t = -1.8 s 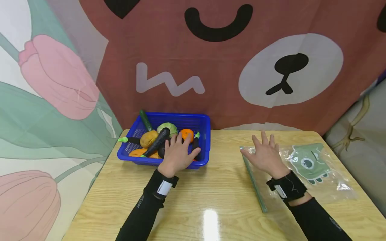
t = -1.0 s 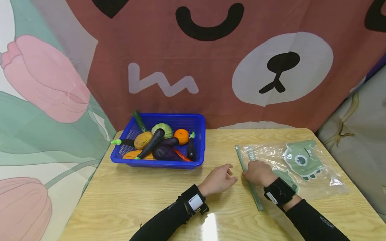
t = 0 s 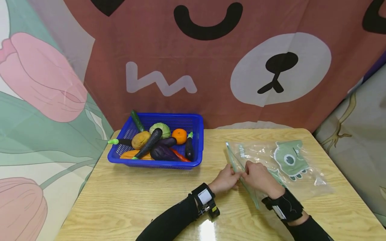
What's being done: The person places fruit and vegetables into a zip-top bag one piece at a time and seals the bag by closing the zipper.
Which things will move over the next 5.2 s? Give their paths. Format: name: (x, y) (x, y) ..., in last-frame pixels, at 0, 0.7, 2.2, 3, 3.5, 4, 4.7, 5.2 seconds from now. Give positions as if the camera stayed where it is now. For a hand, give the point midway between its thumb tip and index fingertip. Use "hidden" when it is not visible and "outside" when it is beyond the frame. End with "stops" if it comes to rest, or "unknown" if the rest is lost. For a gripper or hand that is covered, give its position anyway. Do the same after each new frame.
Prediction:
clear zip-top bag with green print: (280, 169) (271, 166) (245, 157) (247, 156) (250, 158) (250, 159) (249, 158) (254, 160)
long glossy black eggplant: (150, 143) (150, 143) (150, 143) (158, 132) (163, 135) (165, 123) (198, 127) (239, 146)
left hand: (242, 172) (239, 163) (221, 146) (162, 133) (163, 139) (169, 125) (210, 125) (246, 147)
right hand: (248, 174) (242, 167) (257, 151) stops

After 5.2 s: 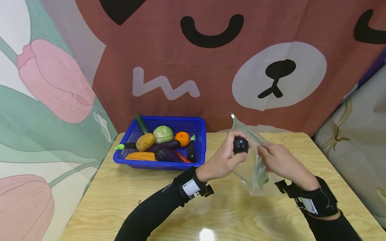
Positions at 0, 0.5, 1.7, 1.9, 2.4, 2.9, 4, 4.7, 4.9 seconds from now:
clear zip-top bag with green print: (255, 159) (250, 151) (252, 156) (251, 157) (252, 158) (252, 159) (253, 159) (256, 162) (259, 164)
long glossy black eggplant: (241, 145) (247, 165) (257, 170) stops
plump purple eggplant: (167, 155) (167, 155) (167, 155) (167, 155) (169, 157) (168, 158) (194, 122) (241, 149) (248, 151)
left hand: (248, 146) (254, 169) (182, 142) (178, 151) (178, 156) (176, 158) (199, 126) (250, 150) (256, 153)
right hand: (259, 151) (263, 147) (267, 146) (266, 147) stops

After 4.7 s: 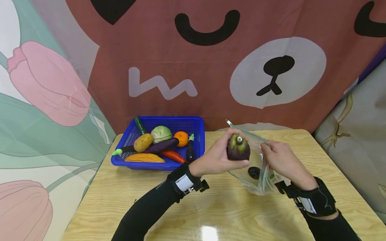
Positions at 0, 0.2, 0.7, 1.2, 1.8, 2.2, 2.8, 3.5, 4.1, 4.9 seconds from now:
clear zip-top bag with green print: (255, 161) (258, 164) (257, 163) (252, 163) (251, 168) stops
plump purple eggplant: (238, 149) (246, 152) (251, 160) (253, 166) (255, 176) stops
long dark purple eggplant: (163, 145) (163, 145) (163, 145) (163, 145) (163, 145) (171, 143) (174, 142) (176, 144) (179, 138) (182, 126)
left hand: (248, 151) (254, 153) (254, 164) (252, 167) (244, 147) (196, 131) (176, 143) (175, 149) (182, 139) (190, 125)

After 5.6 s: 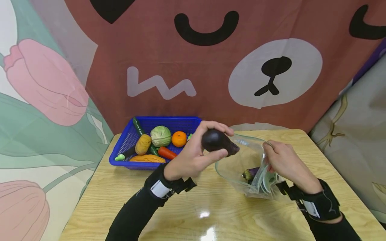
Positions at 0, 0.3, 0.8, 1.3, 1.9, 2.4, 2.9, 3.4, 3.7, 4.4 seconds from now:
long dark purple eggplant: (218, 141) (234, 151) (242, 161) (250, 167) (251, 171) stops
small eggplant with bright green stem: (190, 138) (190, 138) (190, 138) (190, 138) (190, 138) (190, 138) (193, 153) (193, 150) (192, 138) (204, 124)
left hand: (228, 141) (245, 153) (250, 165) (247, 166) (232, 141) (197, 140) (193, 147) (193, 148) (191, 140) (209, 128)

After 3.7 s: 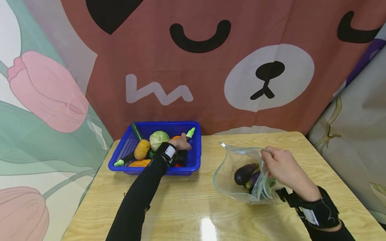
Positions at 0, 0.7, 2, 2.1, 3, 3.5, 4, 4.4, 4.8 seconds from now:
clear zip-top bag with green print: (246, 173) (243, 173) (252, 170) (253, 170) (252, 173) (250, 175) (249, 177) (250, 178) (251, 181)
small eggplant with bright green stem: (186, 141) (193, 126) (248, 179) (249, 180) (254, 194) (250, 188) stops
orange: (176, 139) (176, 139) (176, 139) (176, 139) (176, 139) (176, 139) (176, 139) (179, 148) (182, 147)
left hand: (189, 144) (205, 131) (259, 187) (260, 188) (255, 197) (248, 186) (195, 137) (187, 143) (187, 145)
right hand: (264, 156) (261, 155) (263, 152) (263, 151) (262, 152) (259, 153) (260, 156) (263, 157) (262, 163)

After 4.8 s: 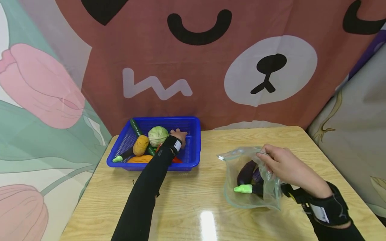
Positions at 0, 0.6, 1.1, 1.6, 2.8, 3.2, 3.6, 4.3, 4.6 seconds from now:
orange: (181, 143) (184, 142) (189, 130) (227, 159) (255, 171) (255, 165) (255, 158) stops
left hand: (186, 141) (187, 140) (196, 131) (237, 159) (255, 168) (263, 166) (249, 173) (174, 129) (167, 135)
right hand: (262, 160) (260, 161) (257, 152) (257, 148) (256, 152) (258, 150) (260, 148) (262, 151) (264, 151)

